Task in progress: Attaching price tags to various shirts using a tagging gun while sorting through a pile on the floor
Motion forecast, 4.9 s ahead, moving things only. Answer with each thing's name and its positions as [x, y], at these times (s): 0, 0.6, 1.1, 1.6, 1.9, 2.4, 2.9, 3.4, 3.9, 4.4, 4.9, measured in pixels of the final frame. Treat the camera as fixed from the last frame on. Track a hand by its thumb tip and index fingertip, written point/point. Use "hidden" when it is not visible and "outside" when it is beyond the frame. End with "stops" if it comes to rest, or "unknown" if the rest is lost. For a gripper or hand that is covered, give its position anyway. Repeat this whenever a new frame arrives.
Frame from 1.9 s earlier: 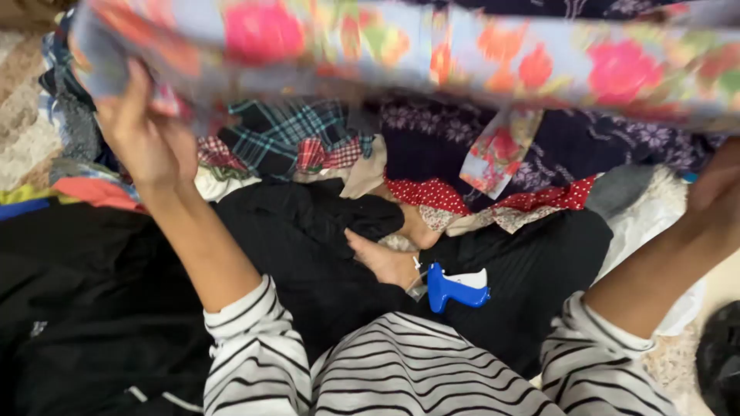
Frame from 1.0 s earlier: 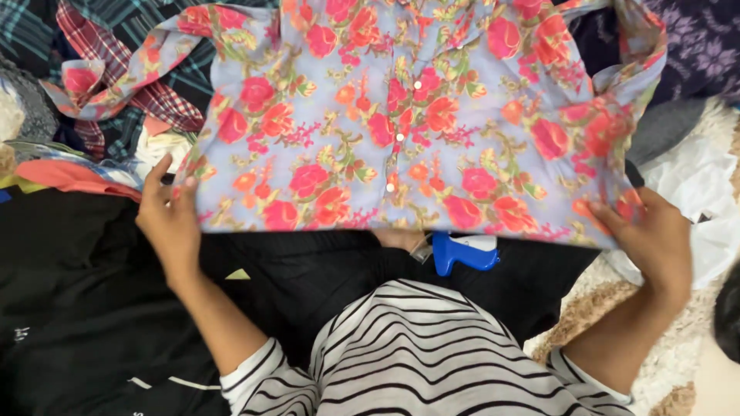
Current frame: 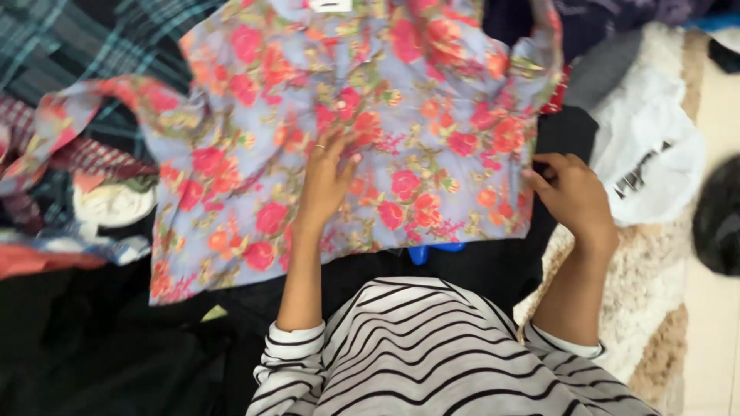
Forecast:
blue tagging gun: [430, 251] [430, 251] [430, 251] [430, 251] [430, 251] [430, 251] [410, 243] [423, 263] [453, 216] [473, 179] [468, 170]
black and white striped tag: hidden hidden hidden [612, 184] [619, 168] [438, 139] [400, 145] [400, 142] [395, 142] [398, 143] [414, 152]
left hand: [357, 158]/[358, 135] [526, 191]/[547, 183] [589, 198]/[593, 179] [580, 193]/[581, 188] [625, 176]/[626, 165] [431, 134]/[434, 131] [386, 146]/[388, 137] [386, 150]/[382, 134] [382, 146]/[376, 134] [391, 158]/[372, 161] [407, 167]/[392, 173]
right hand: [527, 175]/[532, 160] [606, 181]/[622, 169] [607, 180]/[621, 168] [619, 178]/[622, 177] [639, 168]/[649, 171] [458, 241]/[455, 241] [419, 260]/[410, 224] [426, 287]/[411, 247] [454, 253]/[443, 205] [452, 199]/[447, 159] [446, 184]/[440, 153]

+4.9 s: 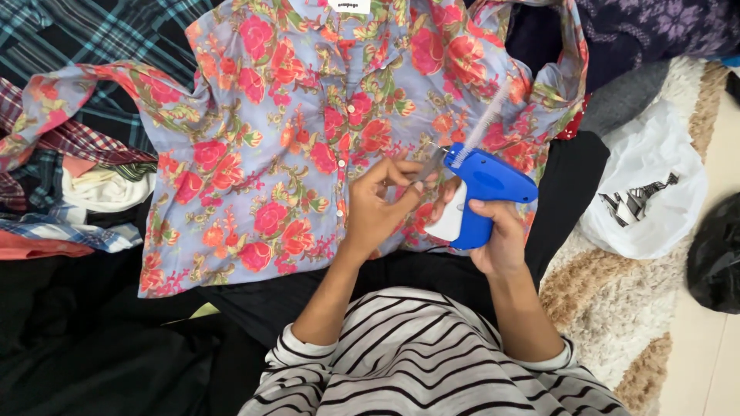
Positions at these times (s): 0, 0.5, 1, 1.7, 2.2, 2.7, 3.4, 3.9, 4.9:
blue and pink floral shirt: [345, 139] [345, 139] [346, 139] [338, 139] [339, 141] [338, 141] [338, 140] [343, 142] [422, 148]
blue tagging gun: [486, 191] [464, 205] [417, 69] [402, 59] [394, 60] [382, 70] [384, 215] [427, 258] [427, 258]
black and white striped tag: [430, 165] [429, 179] [385, 49] [370, 44] [360, 53] [351, 58] [342, 41] [340, 38] [420, 61]
left hand: [424, 184]/[408, 190] [424, 215]/[426, 201] [346, 19]/outside [351, 20]/[344, 9] [339, 33]/[347, 25] [338, 45]/[338, 38] [323, 26]/[320, 4] [201, 123]/[189, 110] [118, 106]/[137, 66]
right hand: [461, 204]/[458, 170] [432, 216]/[439, 191] [392, 63]/[388, 71] [374, 56]/[376, 57] [365, 59]/[385, 32] [357, 61]/[362, 57] [385, 235]/[377, 206] [449, 243]/[455, 235] outside

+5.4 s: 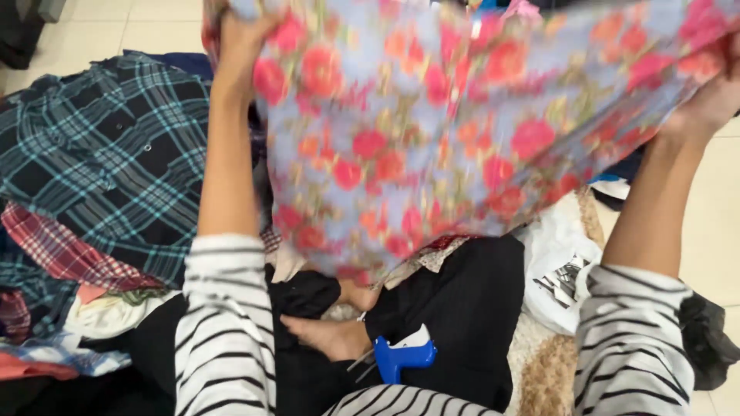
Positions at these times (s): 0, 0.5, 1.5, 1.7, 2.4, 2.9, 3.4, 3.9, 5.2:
blue and pink floral shirt: [445, 116] [423, 115] [358, 166] stops
teal and black plaid shirt: [116, 162] [116, 162] [116, 162] [116, 162] [127, 234] [114, 319] [122, 300] [178, 331] [235, 247]
left hand: [285, 12]/[271, 2] [317, 103]/[311, 110] [155, 252]/[131, 264] [146, 245]/[128, 262] [95, 328]/[98, 315] [31, 406]/[88, 384] [85, 343]/[108, 335] outside/[81, 390] [148, 311]/[139, 301]
right hand: [735, 31]/outside [547, 123]/[556, 121] [239, 245]/[224, 226] [230, 248]/[212, 227] [241, 244]/[239, 210] [239, 213]/[251, 212] [221, 264]/[223, 255] [310, 268]/[298, 236] [385, 227]/[385, 227]

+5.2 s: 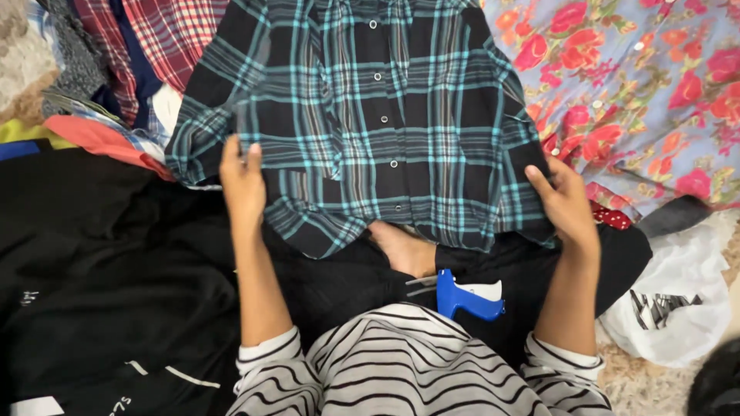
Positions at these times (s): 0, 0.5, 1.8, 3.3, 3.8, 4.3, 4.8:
teal and black plaid shirt: [376, 121] [359, 152] [365, 155] [361, 145] stops
left hand: [256, 147]/[249, 132] [250, 198]/[219, 179] [327, 143]/[302, 122] [424, 185]/[431, 168] [482, 202]/[497, 201] [594, 264]/[626, 259] [635, 321]/[639, 299]
right hand: [527, 166]/[525, 166] [521, 224]/[526, 224] [440, 180]/[440, 149] [470, 206]/[468, 188] [499, 207]/[495, 201] [615, 257]/[617, 251] [627, 311]/[652, 310]

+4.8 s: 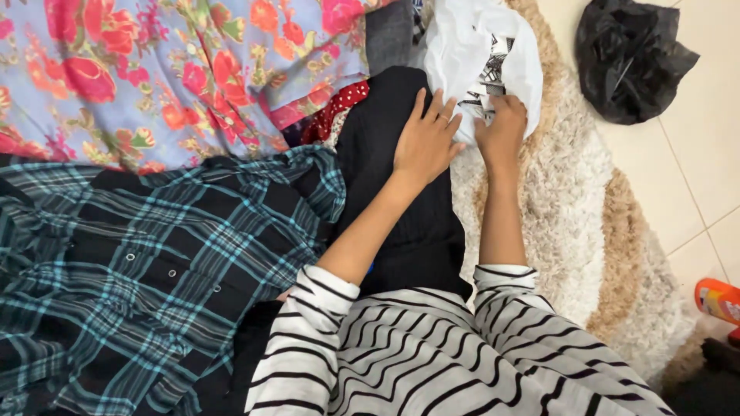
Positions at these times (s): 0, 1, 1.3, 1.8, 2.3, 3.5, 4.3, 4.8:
blue tagging gun: [370, 268] [370, 268] [370, 268] [370, 268] [370, 268] [260, 255] [235, 259] [250, 248]
black and white striped tag: hidden [500, 111] [449, 116] [287, 177] [192, 252] [154, 307] [138, 316] [185, 271]
left hand: [468, 145]/[459, 117] [454, 134]/[457, 118] [424, 133]/[425, 114] [258, 205]/[233, 187] [182, 259]/[160, 255] [146, 304]/[102, 308] [137, 308]/[92, 314] [159, 300]/[125, 285]
right hand: [477, 121]/[489, 100] [480, 100]/[490, 100] [467, 101]/[469, 101] [318, 173]/[323, 170] [310, 293]/[287, 269] [230, 317]/[188, 273] [189, 307]/[170, 272] [209, 290]/[185, 250]

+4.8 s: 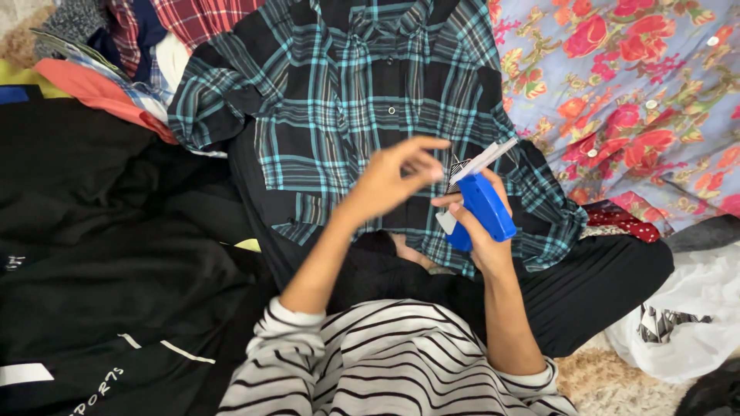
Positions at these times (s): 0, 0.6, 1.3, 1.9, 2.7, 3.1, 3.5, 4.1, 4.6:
blue tagging gun: [480, 211] [471, 207] [448, 5] [458, 18] [454, 28] [448, 22] [452, 29] [447, 30] [443, 24]
black and white striped tag: [456, 176] [445, 175] outside outside [416, 12] [408, 6] [414, 15] [410, 12] [407, 7]
left hand: [442, 175]/[449, 143] outside outside outside outside stops
right hand: [452, 205]/[473, 167] [441, 200]/[457, 171] outside/[415, 1] [438, 6]/outside [434, 16]/outside [429, 10]/[415, 2] [435, 24]/[422, 18] [430, 16]/[414, 15] [424, 10]/[412, 7]

